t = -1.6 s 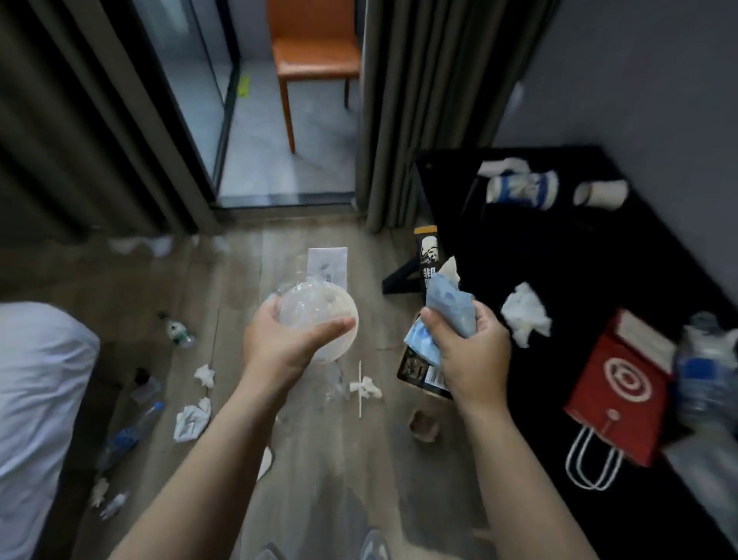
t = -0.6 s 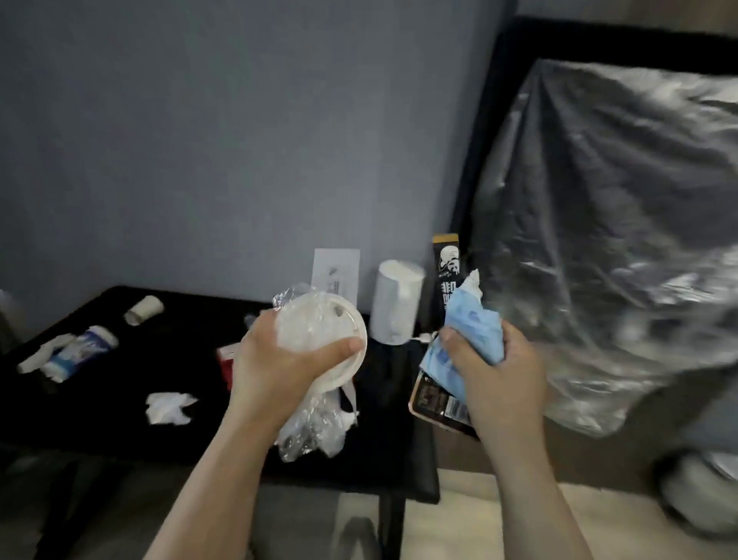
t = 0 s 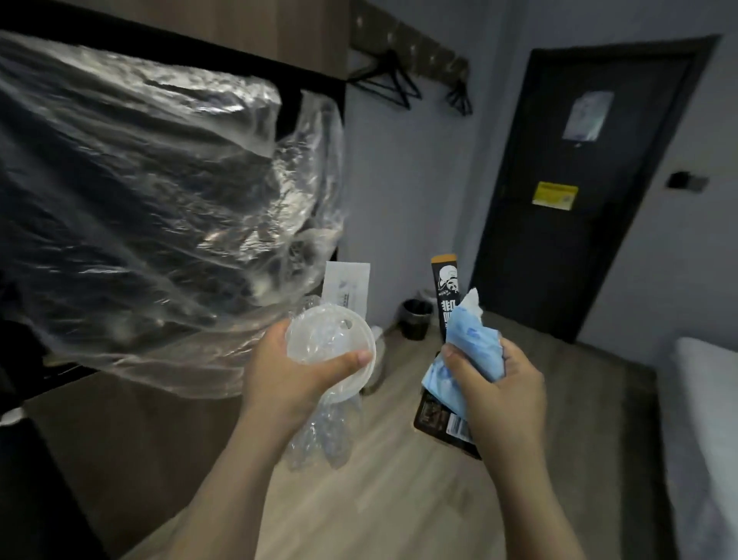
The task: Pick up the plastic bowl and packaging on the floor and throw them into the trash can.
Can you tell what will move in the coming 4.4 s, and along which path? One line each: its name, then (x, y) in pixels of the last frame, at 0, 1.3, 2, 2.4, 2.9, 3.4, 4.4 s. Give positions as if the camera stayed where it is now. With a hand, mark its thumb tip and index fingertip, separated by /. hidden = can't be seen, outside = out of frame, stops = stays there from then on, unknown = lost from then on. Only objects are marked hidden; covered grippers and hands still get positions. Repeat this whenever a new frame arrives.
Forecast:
plastic bowl with clear wrap and white packet: (330, 350) (457, 248) (439, 227) (430, 221) (435, 222) (429, 233) (424, 273)
bunch of blue and black wrappers: (459, 358) (508, 252) (481, 224) (468, 223) (468, 223) (460, 233) (450, 265)
left hand: (366, 359)/(323, 326) (470, 249)/(454, 243) (449, 225)/(436, 225) (438, 220)/(427, 220) (442, 221)/(431, 221) (436, 232)/(425, 233) (431, 271)/(420, 276)
right hand: (450, 348)/(458, 342) (506, 251)/(507, 249) (480, 224)/(482, 222) (467, 224)/(468, 224) (467, 223)/(468, 221) (460, 234)/(460, 233) (450, 266)/(450, 265)

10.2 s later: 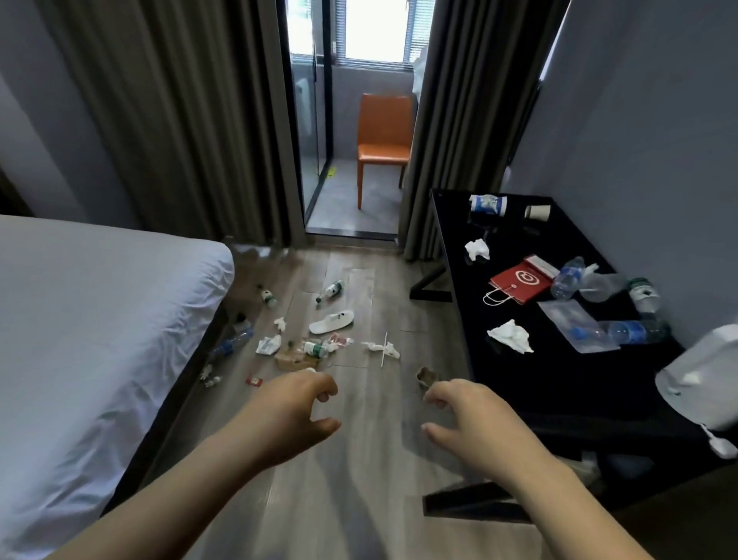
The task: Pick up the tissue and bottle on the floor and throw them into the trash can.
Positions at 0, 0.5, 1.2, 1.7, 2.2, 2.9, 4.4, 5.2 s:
crumpled white tissues with straw: (383, 349) (383, 349) (383, 349) (383, 349) (383, 349) (383, 349) (388, 355) (365, 349)
left hand: (344, 418)/(342, 391) (333, 295)/(332, 286) (350, 258)/(350, 254) (364, 267)/(362, 266) (363, 311)/(361, 310) (359, 348)/(359, 344) (355, 348)/(354, 344) (349, 346)/(348, 343)
right hand: (420, 420)/(418, 390) (385, 303)/(389, 294) (388, 273)/(392, 271) (400, 275)/(403, 276) (390, 317)/(395, 317) (378, 350)/(390, 344) (385, 355)/(391, 355) (360, 351)/(370, 338)

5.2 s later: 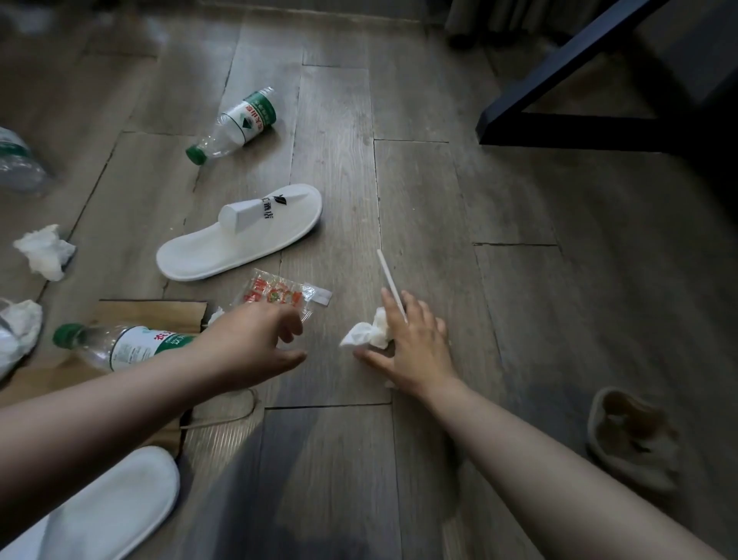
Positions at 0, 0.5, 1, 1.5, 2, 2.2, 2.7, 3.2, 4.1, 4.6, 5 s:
crumpled white tissues with straw: (375, 329) (395, 324) (636, 395) (633, 418) (616, 409) (601, 405) (420, 342) (292, 328) (311, 309) (432, 197) hidden
brown pulp cup holder: (634, 439) (634, 439) (622, 429) (611, 420) (605, 405) (592, 401) (403, 341) (275, 331) (297, 312) (405, 198) hidden
clear water bottle with green label: (136, 346) (136, 346) (136, 346) (136, 346) (136, 346) (136, 346) (136, 346) (136, 346) (147, 344) (35, 146) hidden
left hand: (311, 350)/(307, 332) (305, 354)/(299, 337) (372, 377)/(372, 352) (385, 394)/(395, 370) (385, 383)/(391, 361) (376, 382)/(377, 359) (242, 384)/(235, 368) (129, 449)/(111, 411) (180, 362)/(178, 311) (152, 150)/(87, 166) unknown
right hand: (356, 346)/(387, 286) (387, 329)/(408, 329) (617, 390)/(634, 413) (609, 412)/(660, 404) (577, 401)/(641, 397) (568, 404)/(621, 393) (382, 362)/(409, 304) (251, 355)/(280, 291) (278, 325)/(298, 279) (366, 166)/(418, 176) unknown

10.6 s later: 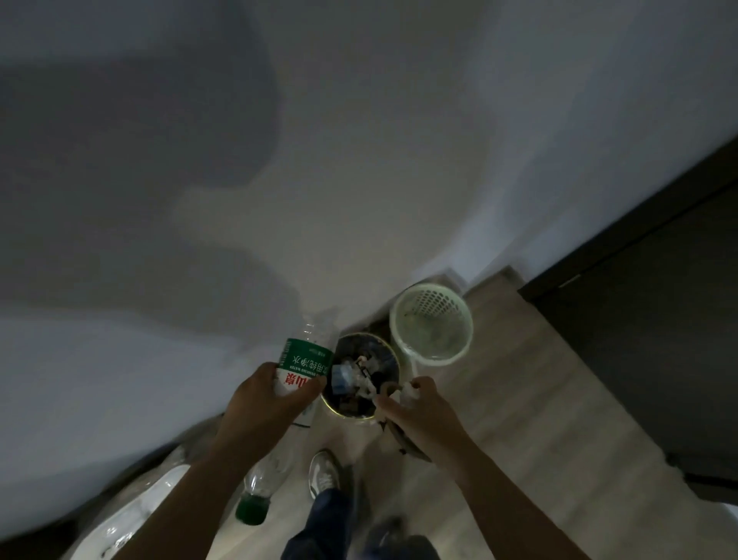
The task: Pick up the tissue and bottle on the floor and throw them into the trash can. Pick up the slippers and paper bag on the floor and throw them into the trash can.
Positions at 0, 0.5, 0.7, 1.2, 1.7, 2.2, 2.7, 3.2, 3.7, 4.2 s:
crumpled white tissues with straw: (398, 398) (364, 386) (354, 371) (369, 366) (369, 366) (369, 366) (369, 366) (369, 366) hidden hidden
brown pulp cup holder: (404, 430) (349, 392) (343, 378) (356, 376) (356, 376) (356, 376) (356, 376) (356, 376) hidden hidden
clear water bottle with green label: (291, 404) (329, 358) (334, 359) (354, 352) (407, 336) (460, 307) (460, 307) (460, 307) (460, 307) hidden
left hand: (320, 379)/(297, 380) (336, 362)/(321, 362) (337, 363)/(323, 364) (356, 360)/(342, 362) (407, 346)/(386, 335) (444, 327)/(427, 315) (447, 333)/(436, 326) (501, 284)/(481, 265) (501, 121)/(453, 56) unknown
right hand: (376, 395)/(406, 381) (359, 356)/(356, 373) (363, 371)/(367, 374) (387, 378)/(390, 378) (441, 366)/(443, 365) (480, 375)/(481, 374) (496, 367)/(497, 364) (588, 319)/(575, 305) (648, 96)/(607, 50) unknown

